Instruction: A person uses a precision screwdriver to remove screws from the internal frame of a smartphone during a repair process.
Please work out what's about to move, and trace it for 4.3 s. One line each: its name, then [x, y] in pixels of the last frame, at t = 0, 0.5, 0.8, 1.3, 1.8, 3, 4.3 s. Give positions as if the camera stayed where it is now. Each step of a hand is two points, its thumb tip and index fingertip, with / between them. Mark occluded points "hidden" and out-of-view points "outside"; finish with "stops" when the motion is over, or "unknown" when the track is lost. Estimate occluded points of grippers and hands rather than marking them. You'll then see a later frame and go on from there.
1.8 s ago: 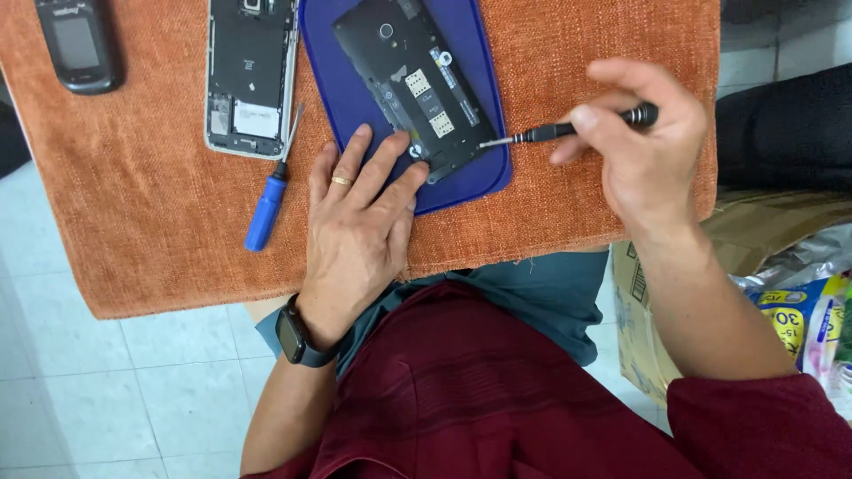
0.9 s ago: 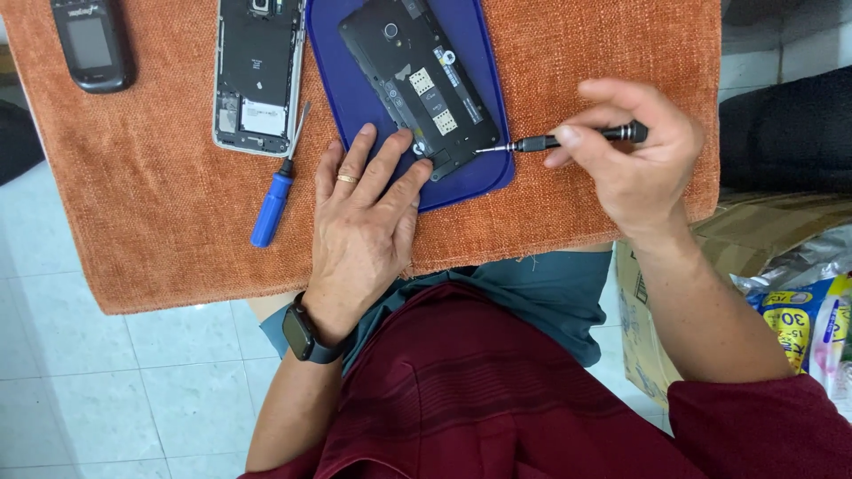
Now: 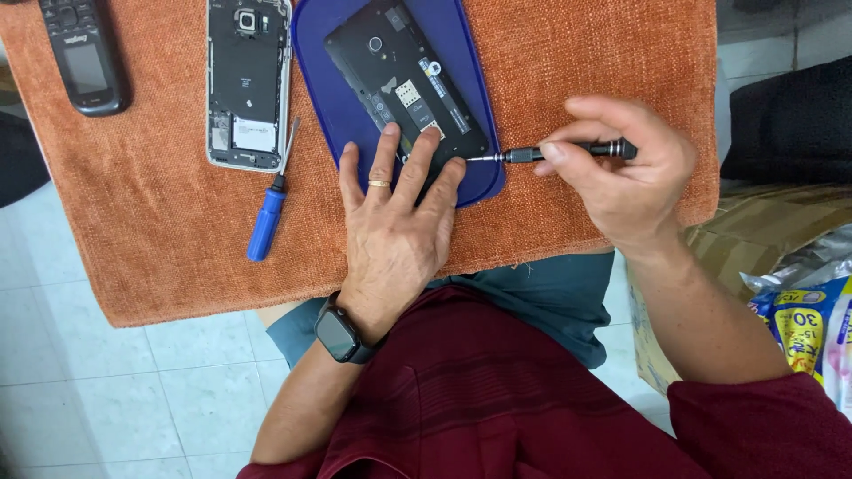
black precision screwdriver: [552, 153] [551, 153] [548, 154] hidden hidden hidden [446, 141]
left hand: [453, 189]/[460, 163] [433, 185]/[434, 159] [419, 193]/[422, 167] [416, 211]/[424, 185] [414, 213]/[421, 187] [412, 215]/[420, 189] [417, 208]/[411, 181]
right hand: [541, 140]/[566, 104] [541, 140]/[565, 103] [539, 140]/[558, 107] [477, 153]/[430, 133] [458, 168]/[399, 143] [456, 168]/[457, 153] [435, 143]/[402, 115]

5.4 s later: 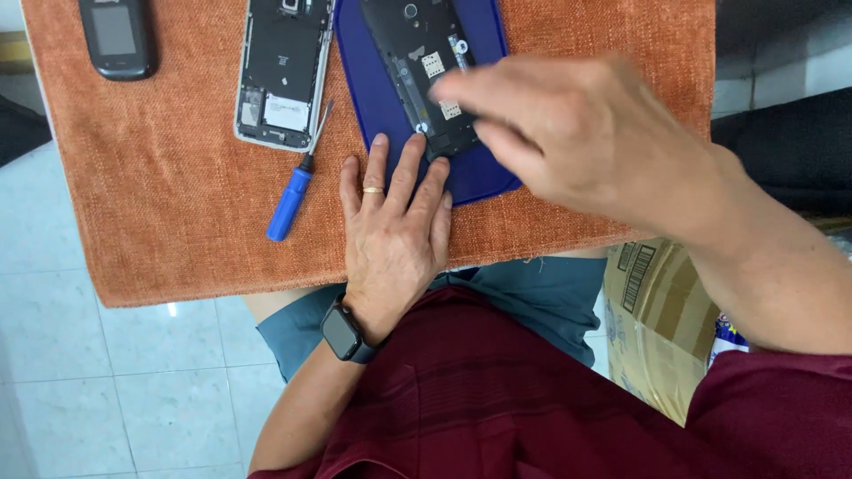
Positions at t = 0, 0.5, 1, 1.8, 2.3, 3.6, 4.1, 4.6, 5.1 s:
black precision screwdriver: hidden hidden [502, 116] hidden hidden [516, 123] [529, 95] hidden hidden
right hand: [480, 120]/[441, 101] [482, 119]/[445, 103] [482, 121]/[451, 103] [482, 129]/[443, 104] [482, 118]/[447, 98] [494, 118]/[488, 122] [482, 103]/[461, 63] [479, 122]/[448, 95] [489, 128]/[446, 99]

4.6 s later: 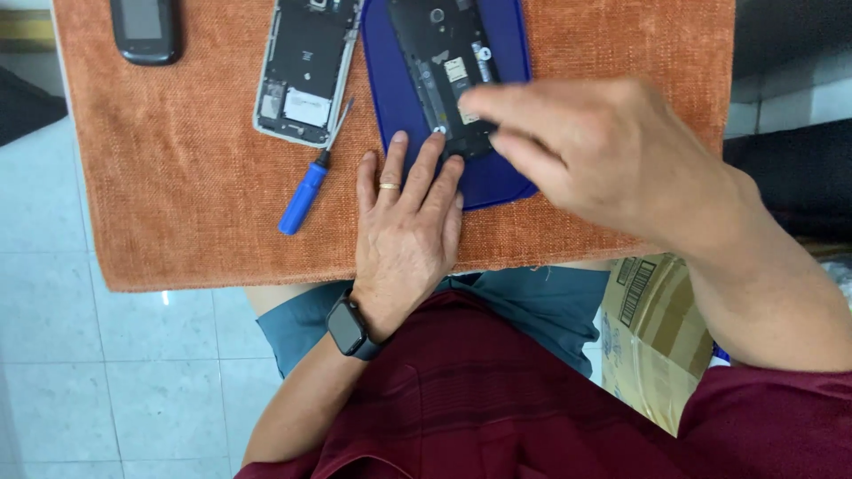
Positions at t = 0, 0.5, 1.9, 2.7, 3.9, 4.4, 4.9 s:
black precision screwdriver: hidden hidden [535, 133] [551, 124] [544, 126] [538, 127] [531, 136]
right hand: [500, 128]/[472, 99] [510, 134]/[470, 102] [512, 130]/[478, 93] [511, 115]/[494, 83] [511, 125]/[482, 87] [498, 131]/[482, 78] [507, 136]/[474, 80]

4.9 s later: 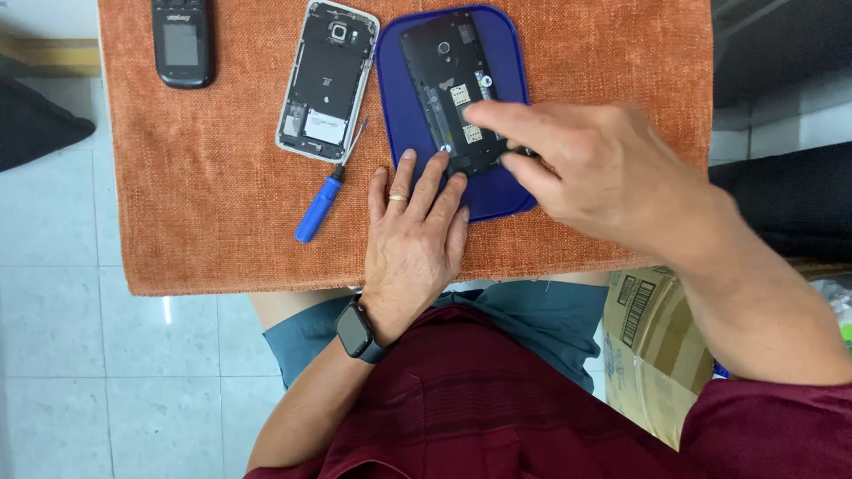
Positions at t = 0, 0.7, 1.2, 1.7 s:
black precision screwdriver: [528, 152] [534, 139] [526, 145] [614, 86]
right hand: [507, 152]/[477, 102] [499, 137]/[487, 90] [500, 141]/[486, 94] [608, 88]/[604, 69]

